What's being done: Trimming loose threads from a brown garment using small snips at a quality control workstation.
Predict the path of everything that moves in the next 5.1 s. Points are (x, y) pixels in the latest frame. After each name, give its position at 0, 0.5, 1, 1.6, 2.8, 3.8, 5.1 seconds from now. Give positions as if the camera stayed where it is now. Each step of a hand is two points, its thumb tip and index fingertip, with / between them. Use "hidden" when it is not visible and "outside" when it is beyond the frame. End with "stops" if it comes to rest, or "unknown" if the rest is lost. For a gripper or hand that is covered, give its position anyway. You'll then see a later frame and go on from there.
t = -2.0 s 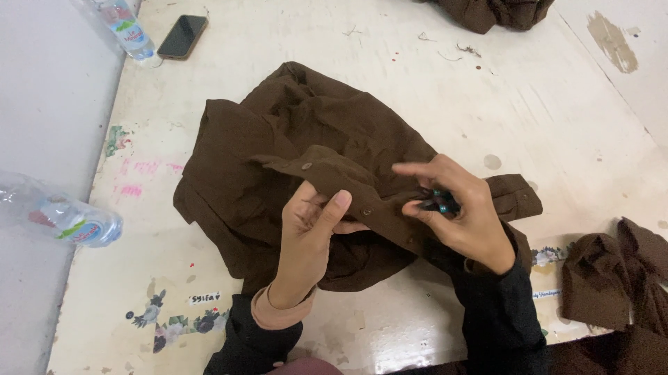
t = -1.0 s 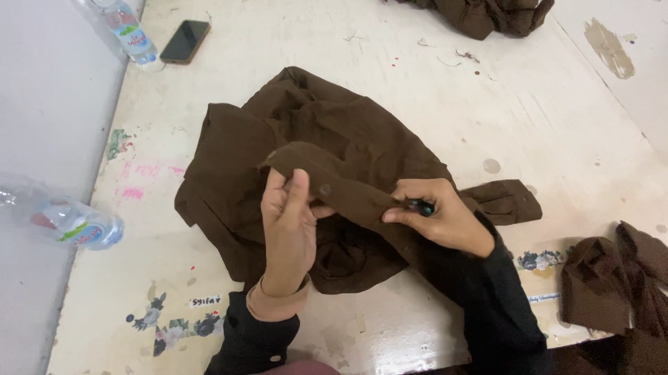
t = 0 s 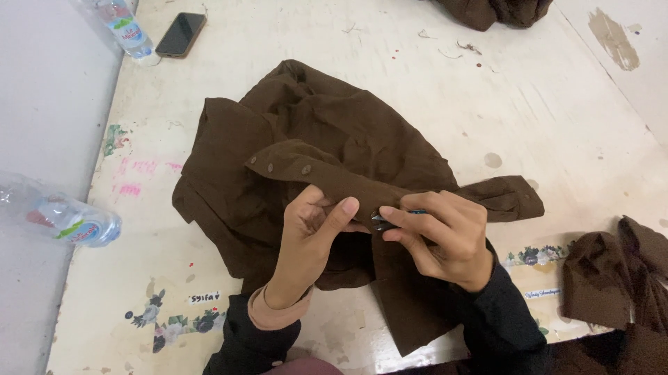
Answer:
brown button-up shirt: (329, 172) (330, 167) (324, 165) (320, 159) (316, 165) (318, 165) (307, 161)
small black and teal thread snips: (402, 218) (424, 206) (417, 216) (419, 204) (398, 226) (432, 193) (416, 254)
left hand: (353, 202)/(358, 189) (351, 193)/(359, 181) (356, 201)/(355, 214) (357, 191)/(362, 192) (340, 192)/(380, 191) (359, 188)/(375, 160) (335, 197)/(340, 200)
right hand: (386, 225)/(381, 212) (381, 215)/(383, 196) (398, 220)/(403, 197) (379, 218)/(391, 191) (387, 227)/(380, 220) (391, 195)/(402, 185) (390, 234)/(380, 225)

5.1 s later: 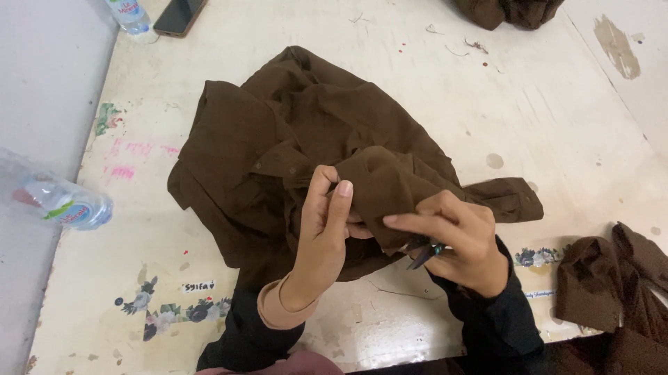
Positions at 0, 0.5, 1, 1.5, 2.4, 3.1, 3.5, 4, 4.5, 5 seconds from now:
brown button-up shirt: (318, 151) (329, 146) (317, 179) (308, 183) (323, 182) (338, 181) (332, 180) (330, 179) (329, 178) (321, 177)
small black and teal thread snips: (428, 252) (469, 194) (464, 185) (435, 224) (398, 226) (441, 210) (438, 210) (434, 208) (413, 235) (360, 244)
left hand: (346, 190)/(350, 193) (344, 178)/(352, 197) (99, 286)/(94, 266) (278, 262)/(285, 236) (365, 280)/(353, 276) (360, 238)/(364, 238) (336, 239)/(342, 248) (328, 239)/(329, 230) (339, 240)/(344, 247) (336, 242)/(341, 252)
right hand: (401, 230)/(392, 220) (433, 177)/(438, 153) (446, 176)/(439, 164) (423, 228)/(418, 216) (395, 227)/(384, 214) (419, 198)/(420, 201) (416, 197)/(418, 200) (417, 196)/(418, 196) (389, 229)/(404, 211) (354, 253)/(354, 241)

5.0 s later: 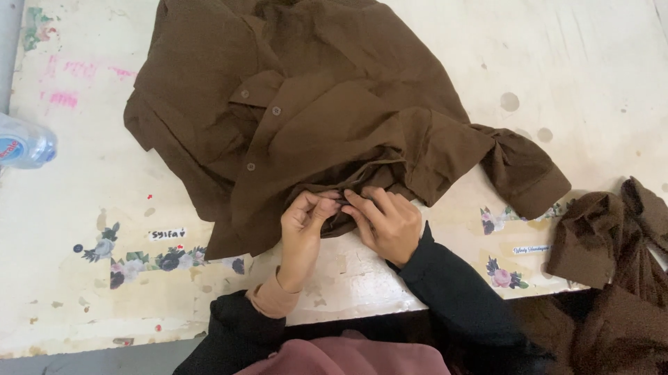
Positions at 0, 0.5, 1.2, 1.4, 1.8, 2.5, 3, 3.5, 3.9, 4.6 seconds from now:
brown button-up shirt: (311, 115) (308, 109) (320, 146) (327, 169) (454, 108) (376, 180) (381, 160) (375, 169) (381, 172) (391, 177)
small black and teal thread snips: (355, 198) (351, 201) (408, 182) (426, 208) outside (553, 279) (460, 259) (515, 236) (479, 243) (476, 265)
left hand: (327, 194)/(332, 206) (329, 196)/(336, 211) (337, 224)/(350, 215) (268, 173)/(244, 127) (209, 8)/(204, 6) (232, 96)/(228, 83) (379, 93)/(365, 89) (112, 245)/(102, 257) (361, 221)/(362, 189) (400, 263)/(395, 264)
right hand: (347, 208)/(347, 194) (351, 207)/(351, 203) (398, 182)/(402, 176) (408, 213)/(417, 202) outside (530, 275)/(521, 252) (446, 257)/(449, 231) (501, 223)/(500, 212) (455, 236)/(452, 215) (435, 263)/(425, 228)

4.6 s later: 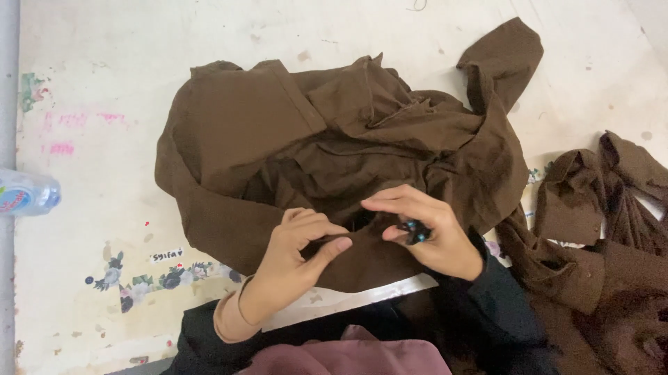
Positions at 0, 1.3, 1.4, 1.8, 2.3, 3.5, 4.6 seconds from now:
small black and teal thread snips: (414, 230) (414, 257) (437, 257) (407, 260) (400, 264) (555, 199) (593, 109)
left hand: (350, 241)/(351, 243) (337, 275)/(331, 304) (335, 275)/(331, 303) (338, 273)/(331, 299) (333, 272)/(330, 298) (251, 249)/(254, 243) (164, 192)/(182, 155)
right hand: (379, 235)/(365, 205) (377, 263)/(388, 275) (401, 270)/(408, 280) (387, 272)/(374, 248) (375, 278)/(364, 262) (539, 175)/(529, 180) (592, 115)/(639, 82)

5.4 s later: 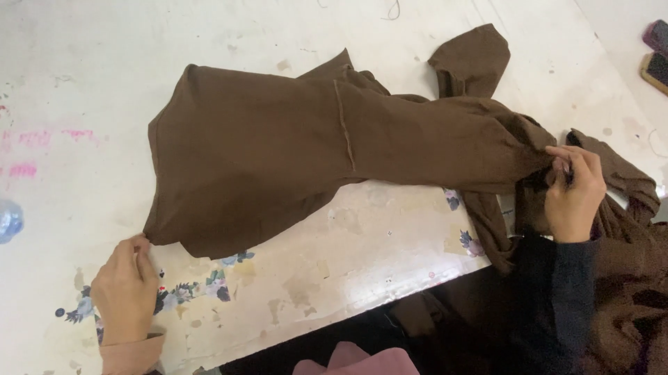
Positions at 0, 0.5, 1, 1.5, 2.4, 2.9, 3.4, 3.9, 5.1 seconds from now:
brown button-up shirt: (344, 141) (349, 140) (338, 141) (316, 139) (305, 144) (320, 150) (335, 146) (340, 141) (337, 136)
small black and teal thread snips: (567, 172) (430, 176) (352, 176) (350, 173) (363, 174) (368, 178) (386, 174) (373, 186) (402, 164)
left hand: (132, 254)/(143, 246) (164, 225)/(154, 228) (127, 227)/(118, 219) (113, 224)/(87, 210) (65, 251)/(19, 263) (330, 179)/(341, 191) (329, 182)/(323, 195) (338, 181)/(340, 191) (229, 161)/(245, 162)
right hand: (562, 163)/(550, 149) (421, 171)/(405, 157) (344, 178)/(338, 170) (357, 181)/(341, 166) (350, 157)/(349, 177) (350, 178)/(351, 190) (383, 185)/(374, 165) (357, 189)/(358, 176) (401, 143)/(393, 146)

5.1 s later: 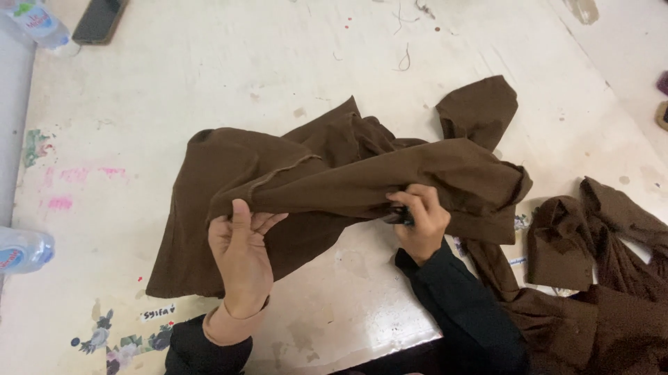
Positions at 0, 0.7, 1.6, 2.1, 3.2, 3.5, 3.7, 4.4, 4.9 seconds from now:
brown button-up shirt: (339, 187) (316, 194) (314, 188) (303, 203) (311, 179) (267, 146) (238, 130) (259, 136) (251, 135)
small black and teal thread snips: (403, 215) (435, 202) (377, 236) (427, 244) (378, 225) (358, 218) (356, 193) (394, 203) (442, 208)
left hand: (236, 210)/(250, 210) (121, 184)/(106, 200) (235, 193)/(240, 183) (145, 190)/(121, 189) (328, 204)/(330, 184) (273, 170)/(268, 153) (252, 160)/(241, 140) (202, 160)/(189, 133) (196, 163)/(168, 130)
right hand: (402, 194)/(394, 197) (427, 177)/(423, 170) (359, 234)/(364, 217) (432, 215)/(422, 232) (380, 231)/(378, 219) (373, 218)/(355, 200) (363, 189)/(357, 183) (393, 195)/(386, 190) (443, 181)/(429, 186)

